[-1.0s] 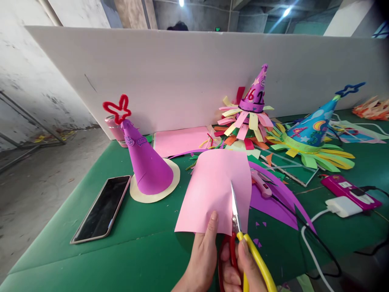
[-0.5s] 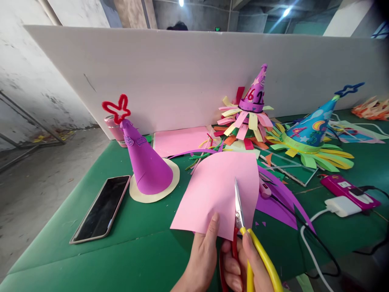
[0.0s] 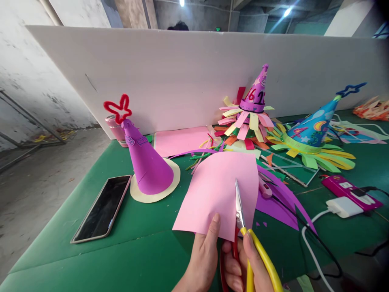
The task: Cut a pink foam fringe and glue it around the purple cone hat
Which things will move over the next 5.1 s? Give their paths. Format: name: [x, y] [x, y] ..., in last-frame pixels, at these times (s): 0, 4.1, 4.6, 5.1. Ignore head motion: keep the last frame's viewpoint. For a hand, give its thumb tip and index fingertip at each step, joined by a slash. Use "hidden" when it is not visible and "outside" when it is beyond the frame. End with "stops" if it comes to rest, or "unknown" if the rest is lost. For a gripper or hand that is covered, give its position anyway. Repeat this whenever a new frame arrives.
red and yellow handled scissors: [242, 228] [244, 221] [242, 212] [254, 205]
right hand: [247, 230]/[225, 251] [244, 218]/[228, 213] [237, 209]/[230, 203] [246, 200]/[240, 217]

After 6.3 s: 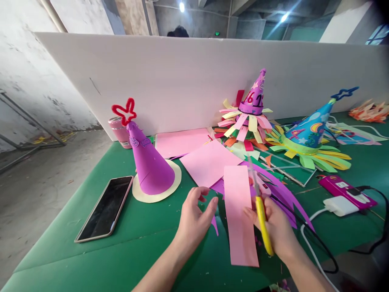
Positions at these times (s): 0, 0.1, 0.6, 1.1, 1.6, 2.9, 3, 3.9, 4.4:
red and yellow handled scissors: [259, 203] [263, 197] [231, 183] [222, 191] [206, 181] stops
pink foam strip: [239, 215] [237, 209] [207, 204] [188, 195] [179, 190] [208, 195] [209, 193] [225, 183] [221, 189]
left hand: [215, 197]/[212, 194] [222, 197]/[217, 190] [199, 186]/[198, 191] [183, 183]/[179, 177] [170, 179]/[166, 177] [186, 198]/[195, 195] [188, 197]/[195, 195] [208, 203]/[216, 196] [213, 199]/[219, 215]
right hand: [242, 208]/[248, 201] [240, 205]/[248, 199] [221, 194]/[224, 188] [226, 184]/[224, 179] [212, 202]/[202, 191] [245, 176]/[244, 173] [248, 173]/[245, 170] [221, 179]/[223, 190] [213, 191]/[215, 203]

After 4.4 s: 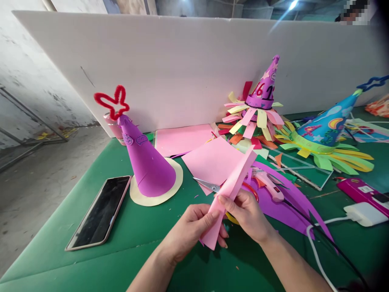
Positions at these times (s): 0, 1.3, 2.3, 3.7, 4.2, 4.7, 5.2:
pink foam strip: [230, 195] [222, 195] [221, 185] [234, 174] [239, 171] [234, 170] [234, 170]
left hand: [220, 208]/[227, 226] [215, 203]/[228, 217] [197, 191]/[197, 196] [209, 212]/[217, 208] [222, 205]/[217, 220] [221, 205]/[221, 220] [225, 208]/[223, 229]
right hand: [221, 198]/[223, 213] [220, 195]/[221, 198] [248, 177]/[250, 179] [230, 187]/[215, 193] [222, 190]/[222, 202] [217, 194]/[220, 210] [216, 199]/[214, 212]

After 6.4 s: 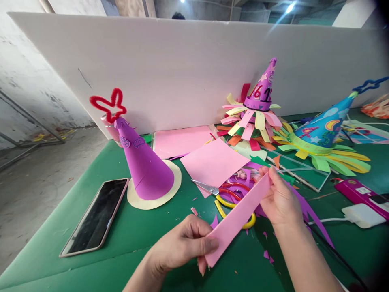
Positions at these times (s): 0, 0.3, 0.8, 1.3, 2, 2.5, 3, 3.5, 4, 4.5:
pink foam strip: [238, 217] [224, 199] [208, 192] [165, 195] [177, 232] [181, 220] [174, 225] [221, 235] [214, 199] [177, 215]
left hand: [225, 244]/[214, 271] [196, 208]/[189, 228] [172, 185]/[179, 189] [213, 207]/[221, 207] [112, 185]/[128, 182] [178, 223]/[198, 215] [193, 210]/[205, 213] [238, 264]/[244, 282] [182, 214]/[189, 230] [191, 210]/[197, 224]
right hand: [270, 166]/[267, 169] [264, 169]/[260, 170] [251, 194]/[250, 193] [213, 220]/[209, 225] [229, 237]/[240, 255] [231, 238]/[237, 257] [211, 243]/[229, 278] [229, 200]/[235, 219] [246, 182]/[248, 198] [225, 201]/[220, 219]

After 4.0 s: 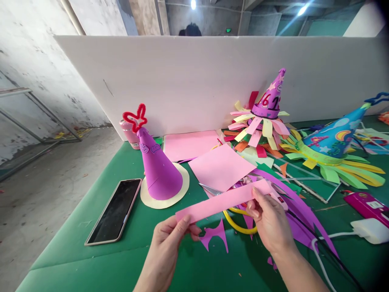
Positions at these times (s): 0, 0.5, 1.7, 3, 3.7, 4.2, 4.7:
red and yellow handled scissors: [234, 210] [234, 210] [249, 209] [242, 221] [250, 236] [246, 239] [246, 239]
pink foam strip: [222, 203] [189, 216] [180, 208] [194, 210] [155, 203] [160, 203] [158, 203]
left hand: [194, 214]/[199, 230] [201, 212]/[207, 224] [183, 205]/[185, 211] [209, 217]/[217, 229] [178, 211]/[181, 215] [183, 213]/[190, 219] [184, 214]/[194, 219]
right hand: [252, 189]/[253, 204] [232, 205]/[227, 222] [259, 219]/[248, 203] [227, 224]/[232, 218] [253, 256]/[248, 218] [253, 262]/[244, 222] [251, 262]/[244, 221]

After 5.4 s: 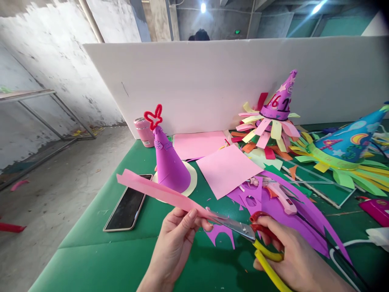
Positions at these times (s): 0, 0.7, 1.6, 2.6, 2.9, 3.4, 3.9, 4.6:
red and yellow handled scissors: [253, 235] [252, 234] [248, 232] [246, 236] [245, 236] [246, 237] [246, 237] [246, 241]
pink foam strip: [167, 195] [166, 196] [174, 203] [190, 211] [195, 213] [203, 218] [208, 222] [211, 225]
left hand: [199, 209]/[205, 211] [205, 212]/[210, 214] [211, 215]/[216, 221] [218, 222]/[221, 239] [221, 224]/[225, 237] [226, 229]/[232, 242] [230, 231]/[235, 248] [229, 235]/[232, 244]
right hand: [257, 258]/[251, 228] [254, 254]/[251, 225] [251, 249]/[248, 224] [251, 257]/[245, 230] [251, 257]/[244, 230] [247, 257]/[242, 230] [246, 253]/[243, 230] [245, 255]/[241, 236]

